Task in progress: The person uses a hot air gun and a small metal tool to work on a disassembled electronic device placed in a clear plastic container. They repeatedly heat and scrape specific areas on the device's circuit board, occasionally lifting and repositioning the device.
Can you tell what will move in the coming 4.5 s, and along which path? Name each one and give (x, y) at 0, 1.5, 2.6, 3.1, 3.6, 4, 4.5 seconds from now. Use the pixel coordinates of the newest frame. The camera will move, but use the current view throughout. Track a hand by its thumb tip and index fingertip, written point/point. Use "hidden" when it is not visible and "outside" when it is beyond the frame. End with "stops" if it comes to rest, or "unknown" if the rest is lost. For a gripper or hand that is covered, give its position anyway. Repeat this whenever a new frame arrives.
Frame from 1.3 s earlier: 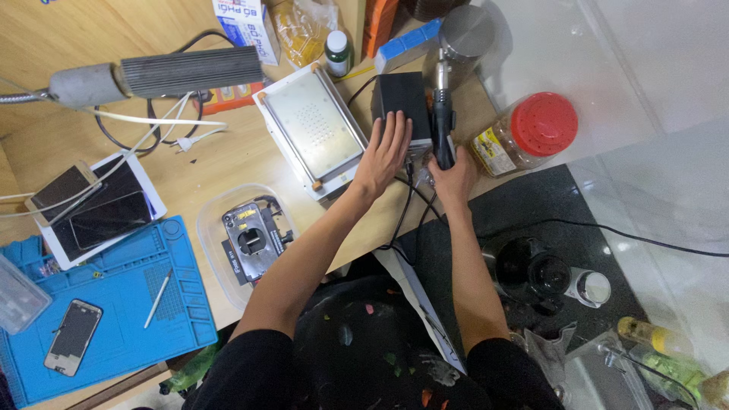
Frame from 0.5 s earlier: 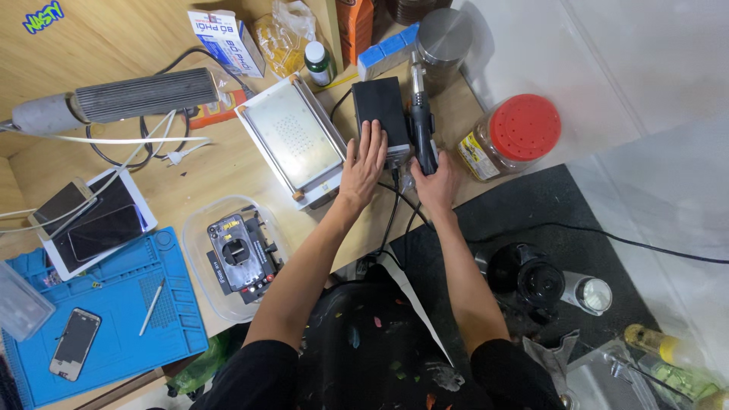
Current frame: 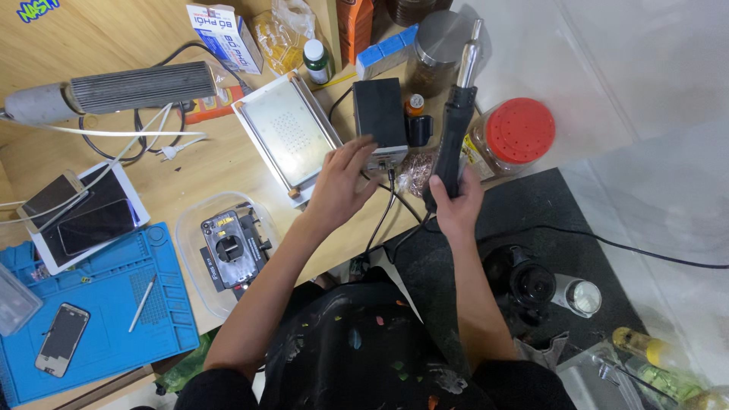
black hot air gun: (456, 120) (259, 311) outside outside (65, 399) (78, 370) (104, 344)
small metal scraping tool: hidden hidden (307, 292) (332, 279) (291, 243) (249, 244) (233, 245)
left hand: (376, 182)/(372, 148) outside outside outside (75, 394)/(71, 368) (93, 355)/(86, 341) (125, 327)/(113, 317)
right hand: (433, 175)/(443, 170) (283, 356)/(279, 320) (302, 311)/(294, 291) (323, 294)/(317, 281) (295, 257)/(287, 239) (256, 248)/(248, 239) (248, 248)/(236, 239)

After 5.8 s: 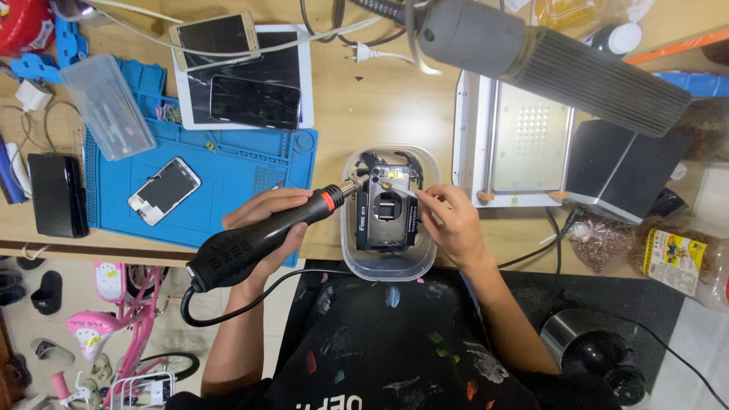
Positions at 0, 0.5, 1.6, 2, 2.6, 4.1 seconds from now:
black hot air gun: (282, 225) (285, 225) (272, 269) (490, 322) (720, 259) (677, 215)
small metal scraping tool: (410, 194) (412, 192) (487, 200) (517, 370) hidden (428, 228)
left hand: (306, 221)/(301, 200) (311, 220)/(304, 199) (299, 267)/(285, 232) (476, 331)/(502, 327) (495, 349)/(520, 340) (363, 252)/(369, 213)
right hand: (422, 207)/(419, 192) (430, 203)/(426, 189) (491, 209)/(479, 211) (506, 409)/(471, 328) (634, 278)/(671, 272) (434, 226)/(430, 208)

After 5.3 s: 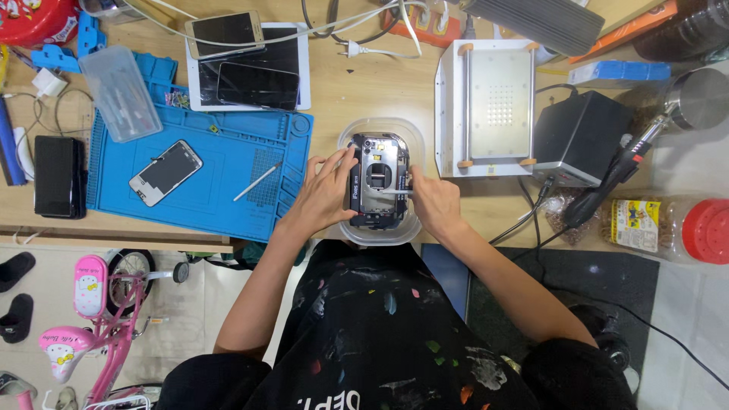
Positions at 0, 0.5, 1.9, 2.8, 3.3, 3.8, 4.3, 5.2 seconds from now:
small metal scraping tool: (398, 191) (399, 202) (396, 200) (397, 201) (395, 201) (379, 162) (393, 181) (404, 192)
disassembled phone in black clamp fixture: (378, 179) (379, 181) (378, 187) (377, 188) (377, 188) (377, 188) (377, 197) (382, 198)
left hand: (353, 219)/(351, 148) (354, 220)/(355, 157) (354, 220)/(358, 155) (353, 224)/(356, 151) (353, 222)/(356, 149) (353, 222)/(355, 150) (354, 222)/(354, 154) (355, 221)/(359, 162)
right hand: (415, 190)/(412, 172) (419, 195)/(414, 175) (417, 194)/(416, 186) (417, 198)/(415, 184) (415, 197)/(412, 185) (393, 161)/(382, 134) (390, 191)/(391, 146) (416, 209)/(418, 195)

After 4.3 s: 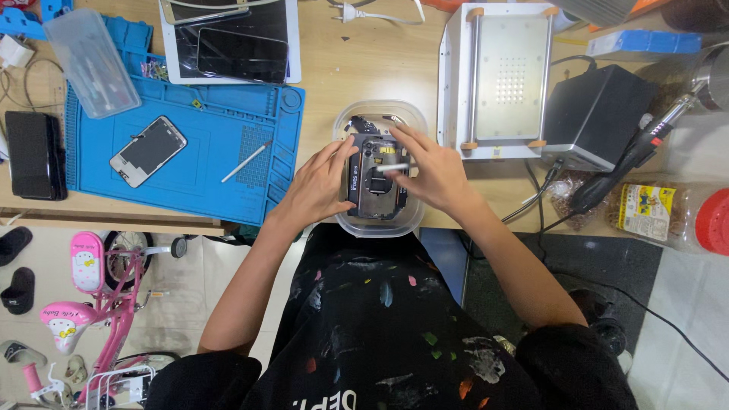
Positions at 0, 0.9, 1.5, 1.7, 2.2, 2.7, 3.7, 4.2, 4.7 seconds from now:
small metal scraping tool: (394, 167) (406, 176) (410, 172) (423, 176) (439, 178) (433, 163) stops
left hand: (351, 210)/(350, 136) (353, 209)/(357, 146) (355, 212)/(355, 142) (356, 213)/(353, 137) (355, 213)/(348, 138) (354, 208)/(359, 150) (347, 221)/(348, 146) (350, 219)/(349, 145) (347, 209)/(344, 131)
right hand: (390, 178)/(391, 129) (418, 194)/(420, 179) (414, 187)/(418, 175) (429, 181)/(424, 160) (446, 194)/(449, 188) (428, 188)/(427, 177) (438, 181)/(436, 183) (426, 160)/(427, 184) (430, 149)/(440, 178)

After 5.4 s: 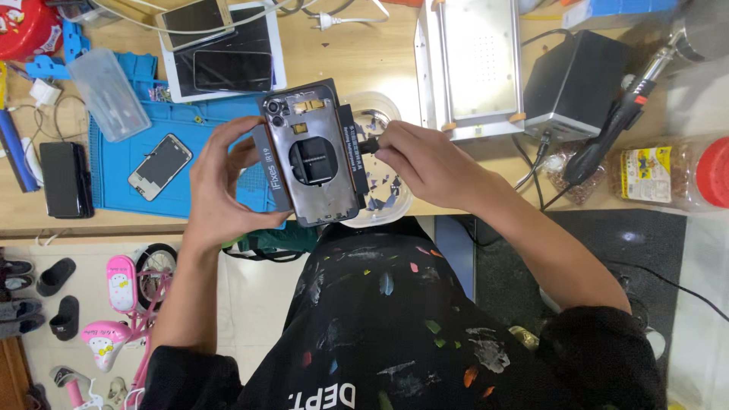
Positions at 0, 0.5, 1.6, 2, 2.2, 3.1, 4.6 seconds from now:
disassembled phone in black clamp fixture: (313, 155) (342, 176) (351, 176) (346, 177) (345, 176) (352, 168) (352, 160)
left hand: (291, 205)/(257, 120) (315, 220)/(298, 143) (324, 226)/(305, 154) (320, 229)/(305, 152) (320, 222)/(306, 147) (329, 205)/(321, 139) (341, 196)/(321, 146)
right hand: (382, 161)/(389, 153) (398, 181)/(401, 169) (412, 160)/(414, 184) (400, 174)/(404, 170) (400, 162)/(410, 185) (397, 164)/(401, 178) (393, 163)/(397, 162)

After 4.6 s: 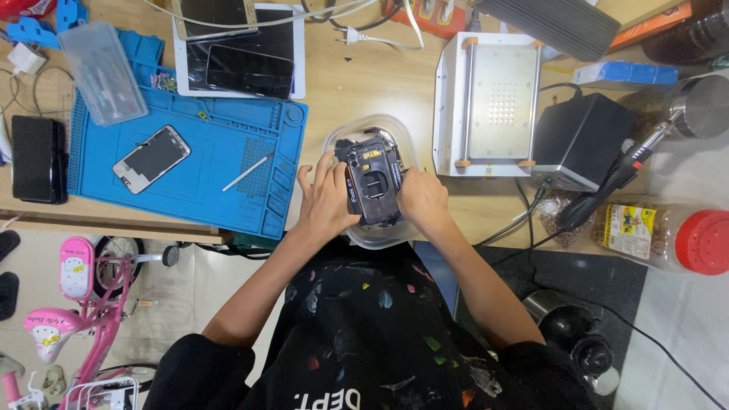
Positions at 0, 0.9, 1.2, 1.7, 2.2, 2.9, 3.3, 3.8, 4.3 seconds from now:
black hot air gun: (616, 178) (616, 178) (616, 178) (624, 178) (643, 180) (440, 272) (315, 246) (229, 210) (260, 207)
small metal scraping tool: (435, 192) (435, 192) (435, 192) (435, 192) (435, 192) (435, 192) (435, 192) (428, 202) (486, 208)
left hand: (357, 216)/(344, 166) (358, 202)/(348, 161) (351, 177)/(343, 168) (348, 199)/(347, 191) (323, 186)/(317, 184) (420, 302)/(447, 284) (321, 238)/(296, 226) (237, 230)/(191, 202) (254, 230)/(219, 202)
right hand: (409, 188)/(412, 187) (452, 207)/(454, 197) (437, 213)/(447, 204) (575, 214)/(598, 217) (576, 208)/(600, 211) (420, 311)/(466, 251) (449, 247)/(459, 210) (425, 216)/(434, 216) (475, 218)/(479, 215)

